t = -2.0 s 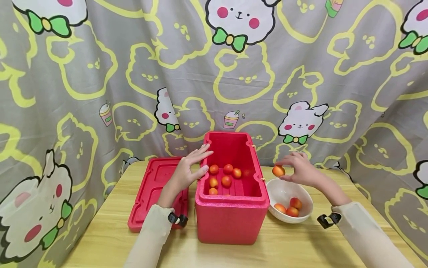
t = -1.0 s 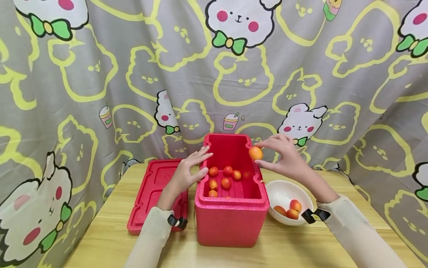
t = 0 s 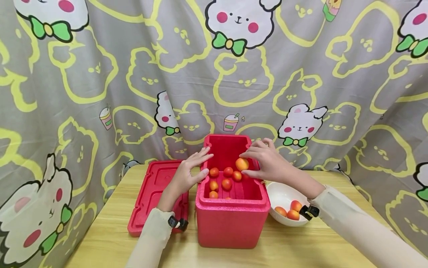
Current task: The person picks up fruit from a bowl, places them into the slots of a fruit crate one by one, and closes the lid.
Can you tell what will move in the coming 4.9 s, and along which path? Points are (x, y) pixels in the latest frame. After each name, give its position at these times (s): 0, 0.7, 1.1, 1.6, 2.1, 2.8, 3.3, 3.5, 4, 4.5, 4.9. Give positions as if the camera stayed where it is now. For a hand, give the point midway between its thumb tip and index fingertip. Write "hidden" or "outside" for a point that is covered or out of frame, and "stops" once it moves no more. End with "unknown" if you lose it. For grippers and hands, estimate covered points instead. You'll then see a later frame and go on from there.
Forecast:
small orange-red fruit: (242, 164) (240, 198) stops
small orange-red fruit: (281, 211) (281, 211) (281, 211) (281, 211) (281, 211) (281, 211) (280, 202) (279, 200) (278, 198) (280, 182) (282, 166)
right hand: (242, 167) (243, 166) (245, 164) (263, 158) (276, 177) (278, 206) (280, 206) (279, 204) (277, 201) (280, 185) (282, 168)

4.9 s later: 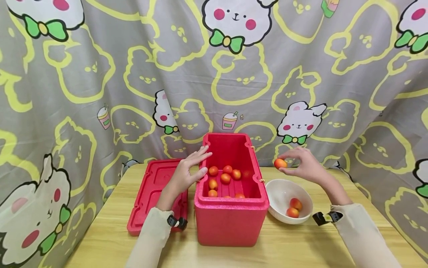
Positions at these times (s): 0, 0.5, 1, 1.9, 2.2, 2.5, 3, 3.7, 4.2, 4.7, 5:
small orange-red fruit: (280, 164) (275, 151) (261, 150) (243, 159) (241, 161) (240, 163) (240, 162) (223, 189) stops
right hand: (281, 167) (277, 154) (262, 152) (243, 162) (240, 165) (239, 167) (239, 165) (239, 162) (249, 158) (272, 169) (281, 186)

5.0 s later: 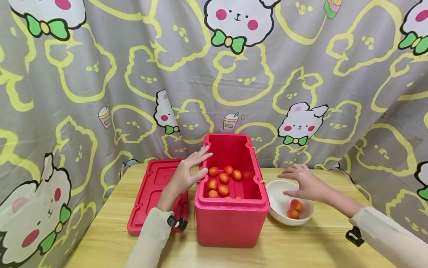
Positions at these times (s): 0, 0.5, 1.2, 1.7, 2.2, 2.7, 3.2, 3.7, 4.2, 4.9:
small orange-red fruit: (293, 214) (293, 214) (285, 209) (281, 204) (277, 183) (277, 153) (260, 146) (243, 158) (240, 162) (237, 189)
right hand: (282, 187) (290, 206) (287, 212) (281, 207) (278, 185) (279, 156) (263, 149) (244, 160) (241, 165) (241, 164)

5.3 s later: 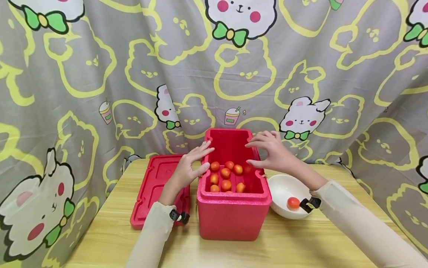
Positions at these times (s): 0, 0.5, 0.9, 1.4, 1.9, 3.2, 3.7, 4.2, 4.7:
small red fruit: (293, 203) (293, 203) (293, 203) (293, 203) (293, 201) (284, 193) (278, 175) (279, 156) (274, 144)
right hand: (248, 156) (268, 154) (282, 166) (290, 191) (290, 201) (283, 196) (277, 178) (279, 158) (275, 145)

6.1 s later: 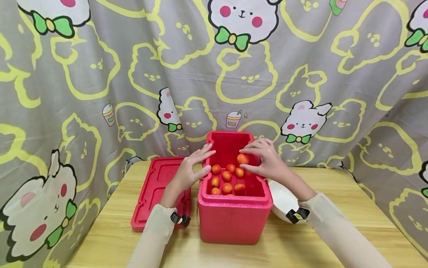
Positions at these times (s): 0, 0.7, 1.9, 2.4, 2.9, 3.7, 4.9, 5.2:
red crate lid: (163, 191) (163, 191) (163, 191) (163, 191) (163, 191) (165, 192) (154, 166) (152, 152)
left hand: (213, 161) (212, 160) (187, 151) (152, 160) (143, 176) (144, 189) (128, 167) (123, 154)
right hand: (241, 161) (242, 157) (214, 154) (152, 178) (166, 180) (183, 194) (173, 177) (174, 165)

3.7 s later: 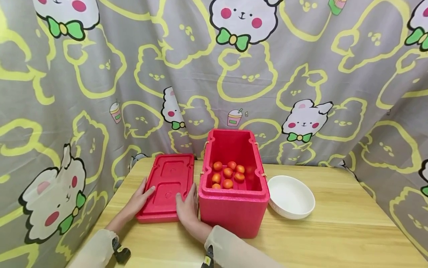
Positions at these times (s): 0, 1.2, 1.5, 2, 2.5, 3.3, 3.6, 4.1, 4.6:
red crate lid: (168, 186) (157, 161) (156, 147) (176, 121) (216, 114) (235, 131) (236, 127) (240, 109) (246, 100)
left hand: (149, 183) (134, 162) (129, 150) (144, 126) (187, 115) (211, 130) (207, 128) (209, 122) (208, 116)
right hand: (186, 189) (175, 172) (176, 160) (202, 142) (244, 130) (262, 139) (265, 135) (274, 124) (279, 122)

